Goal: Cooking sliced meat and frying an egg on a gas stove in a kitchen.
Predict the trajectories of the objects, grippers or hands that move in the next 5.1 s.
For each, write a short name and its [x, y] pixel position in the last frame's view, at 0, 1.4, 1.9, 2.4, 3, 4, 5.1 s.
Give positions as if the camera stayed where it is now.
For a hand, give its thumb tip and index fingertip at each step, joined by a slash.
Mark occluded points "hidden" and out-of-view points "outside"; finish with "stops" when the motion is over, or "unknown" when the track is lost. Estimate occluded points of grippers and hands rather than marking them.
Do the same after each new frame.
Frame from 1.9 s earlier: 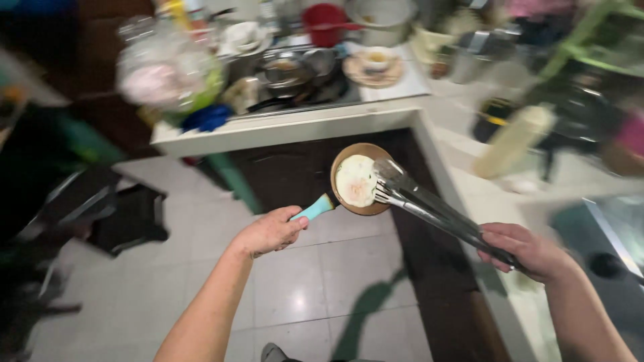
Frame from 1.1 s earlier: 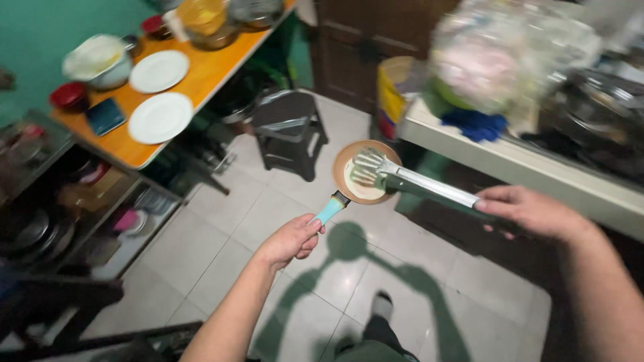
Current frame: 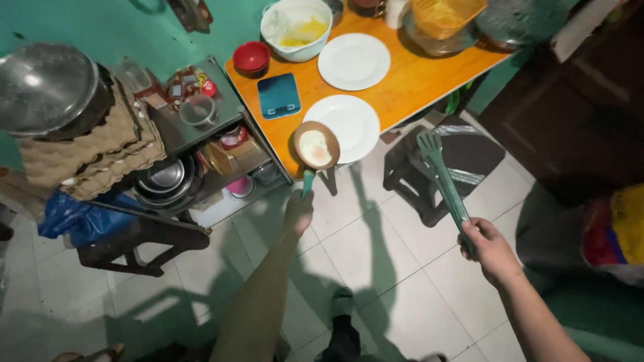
small frying pan with teal handle: [316, 147] [346, 128] [347, 130] [344, 138] [331, 137] stops
cooked fried egg: [315, 148] [387, 117] [386, 119] [378, 130] [360, 123] [361, 123] [373, 133]
metal tongs: [446, 189] [434, 180] [430, 179] [419, 176] [410, 170] [407, 176] [409, 182]
left hand: [311, 194]/[309, 198] [329, 174]/[321, 177] [330, 176]/[321, 177] [332, 182]/[330, 191] [327, 187]/[327, 194] [315, 180]/[306, 182] [313, 184]/[305, 183]
right hand: [465, 223]/[460, 228] [453, 212]/[449, 216] [449, 212]/[445, 216] [439, 204]/[432, 210] [436, 197]/[429, 209] [432, 201]/[423, 210] [433, 206]/[425, 217]

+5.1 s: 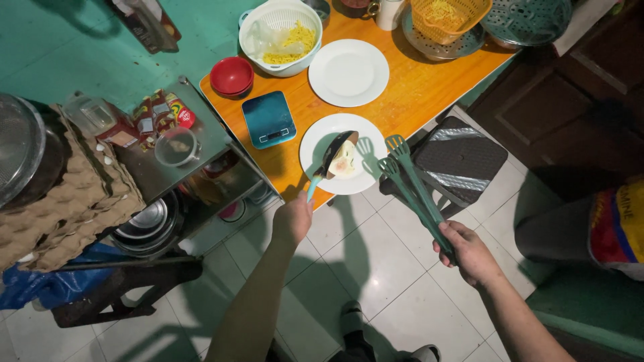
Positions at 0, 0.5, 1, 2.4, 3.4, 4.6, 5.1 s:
small frying pan with teal handle: [336, 154] [338, 149] [333, 145] [307, 160] [252, 218] outside hidden
metal tongs: [416, 197] [408, 195] [420, 196] [280, 204] [229, 275] outside hidden
white plate: [348, 72] [348, 72] [348, 72] [348, 72] [401, 182] [356, 169] hidden
left hand: [314, 202]/[306, 201] [313, 199]/[306, 200] [308, 194]/[302, 194] [313, 224]/[320, 239] [266, 286]/[275, 305] outside outside
right hand: [443, 223]/[435, 234] [433, 220]/[427, 230] [446, 222]/[438, 231] [347, 232]/[339, 215] [445, 211]/[450, 211] outside outside

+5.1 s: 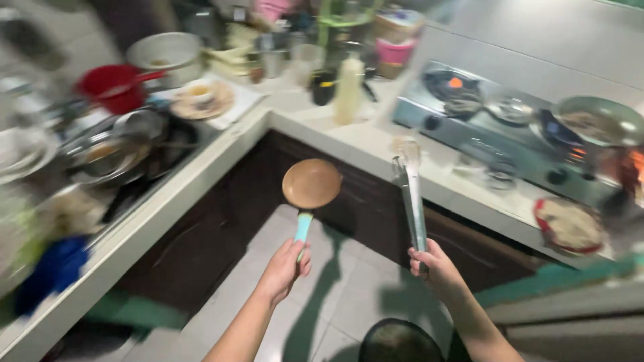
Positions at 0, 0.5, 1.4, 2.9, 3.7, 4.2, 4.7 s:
small frying pan with teal handle: [311, 185] [475, 82] [530, 55] [452, 67] stops
metal tongs: [412, 201] [514, 110] [564, 65] [513, 99] [504, 95] stops
dark speckled rag: [463, 106] [461, 95] [458, 82] [458, 92] stops
oil squeeze bottle: [349, 88] [349, 88] [349, 88] [349, 88] [374, 38] [425, 25] [429, 23]
left hand: [300, 240]/[309, 247] [449, 152]/[452, 148] [458, 103]/[450, 95] [362, 121]/[347, 108] [363, 56]/[364, 29] [430, 36]/[440, 30] [435, 34]/[440, 31]
right hand: [413, 253]/[413, 244] [457, 154]/[453, 152] [507, 103]/[511, 98] [503, 125]/[524, 123] [513, 108]/[529, 98] [516, 116]/[525, 107] [512, 125]/[517, 113]

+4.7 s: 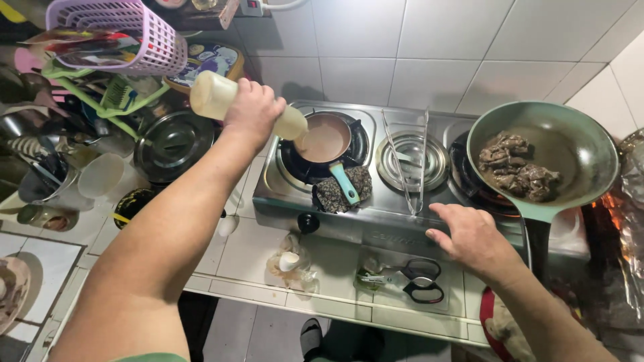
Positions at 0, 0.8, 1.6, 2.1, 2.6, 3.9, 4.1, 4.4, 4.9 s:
oil squeeze bottle: [249, 108] [257, 116] [245, 114] [251, 112] [259, 119] [162, 241] stops
white-shelled egg: [228, 225] [228, 225] [228, 225] hidden hidden [229, 227] [269, 238] [401, 236] [462, 227]
left hand: [269, 115]/[277, 104] [271, 118]/[280, 109] [264, 118]/[269, 109] [273, 112]/[275, 107] [272, 119]/[278, 109] [189, 253]/[156, 235] [189, 267]/[138, 253] [233, 290]/[222, 269] [324, 220]/[322, 197]
right hand: [430, 234]/[433, 205] [424, 238]/[426, 209] [425, 242]/[426, 212] [426, 243]/[427, 215] [424, 246]/[424, 218] [226, 234]/[233, 213] [265, 248]/[275, 227] [394, 245]/[412, 226] [451, 238]/[470, 219]

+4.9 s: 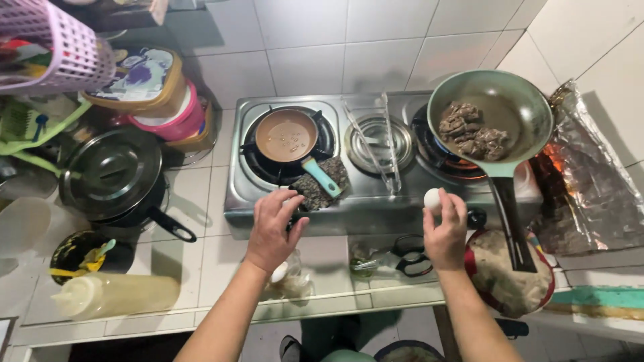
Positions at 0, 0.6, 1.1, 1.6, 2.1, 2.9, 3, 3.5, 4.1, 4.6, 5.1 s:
white-shelled egg: [434, 199] [436, 202] [299, 144] [279, 115] [278, 117] [280, 123] [280, 125] [282, 124] [274, 97] [270, 122] [247, 178]
left hand: [307, 220]/[301, 198] [301, 201]/[295, 179] [281, 143]/[280, 131] [288, 124]/[282, 114] [288, 125]/[285, 115] [292, 131]/[285, 121] [288, 131]/[284, 122] [279, 128]/[287, 123] [272, 105]/[272, 102] [273, 136]/[268, 125] [230, 179]/[241, 163]
right hand: [425, 211]/[440, 190] [431, 213]/[446, 193] [308, 153]/[308, 140] [290, 123]/[290, 109] [290, 124]/[286, 108] [292, 131]/[283, 116] [293, 131]/[283, 117] [302, 129]/[286, 121] [294, 114]/[282, 99] [296, 131]/[283, 117] [255, 174]/[250, 156]

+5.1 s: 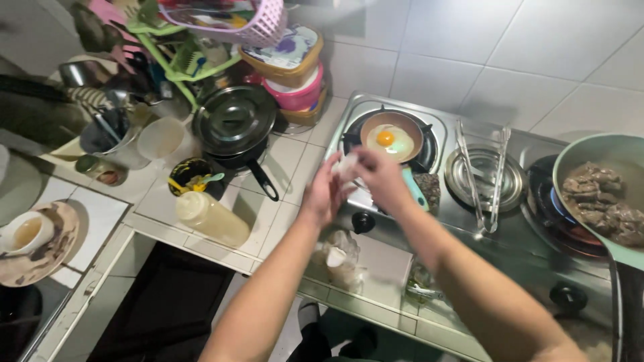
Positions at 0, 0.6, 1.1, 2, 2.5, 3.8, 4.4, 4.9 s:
white-shelled egg: [347, 167] [345, 248] hidden hidden [299, 232] stops
glass salt shaker: hidden hidden hidden hidden outside [423, 86] [427, 94] outside
left hand: [330, 162]/[343, 151] [350, 257]/[347, 235] [325, 256]/[333, 234] [312, 207]/[308, 176] [324, 124]/[321, 105] [345, 76]/[367, 79] [338, 82]/[356, 81] [323, 90]/[340, 92]
right hand: [354, 166]/[356, 149] [333, 201]/[330, 187] [352, 38]/[347, 30] outside [426, 5]/[444, 3] [431, 93]/[425, 79] [427, 108]/[428, 84] outside

